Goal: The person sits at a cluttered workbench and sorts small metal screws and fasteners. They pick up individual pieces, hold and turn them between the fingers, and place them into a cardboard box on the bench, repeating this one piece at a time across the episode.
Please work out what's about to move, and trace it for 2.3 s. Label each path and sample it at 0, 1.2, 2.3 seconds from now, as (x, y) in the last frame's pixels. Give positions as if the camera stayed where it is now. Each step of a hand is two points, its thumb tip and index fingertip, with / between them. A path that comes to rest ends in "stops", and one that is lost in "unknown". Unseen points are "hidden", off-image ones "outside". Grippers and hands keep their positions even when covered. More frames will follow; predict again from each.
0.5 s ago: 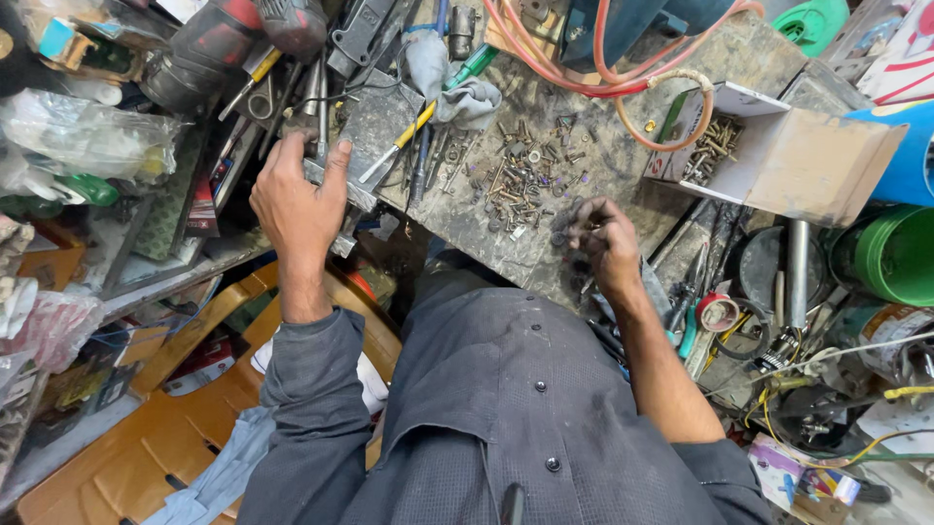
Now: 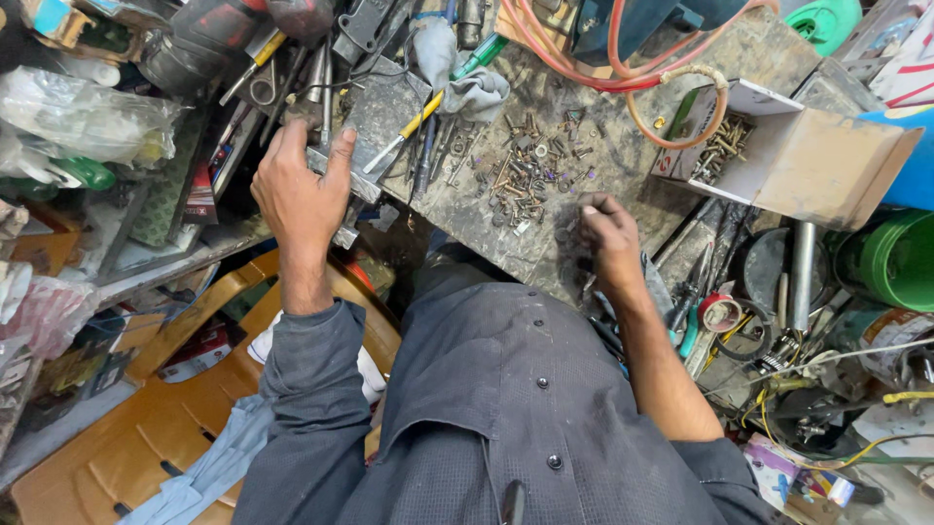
small metal screw: (590, 209) (617, 183) (607, 176)
right hand: (579, 213)/(573, 207) (594, 173)/(602, 172) (599, 173)/(595, 171)

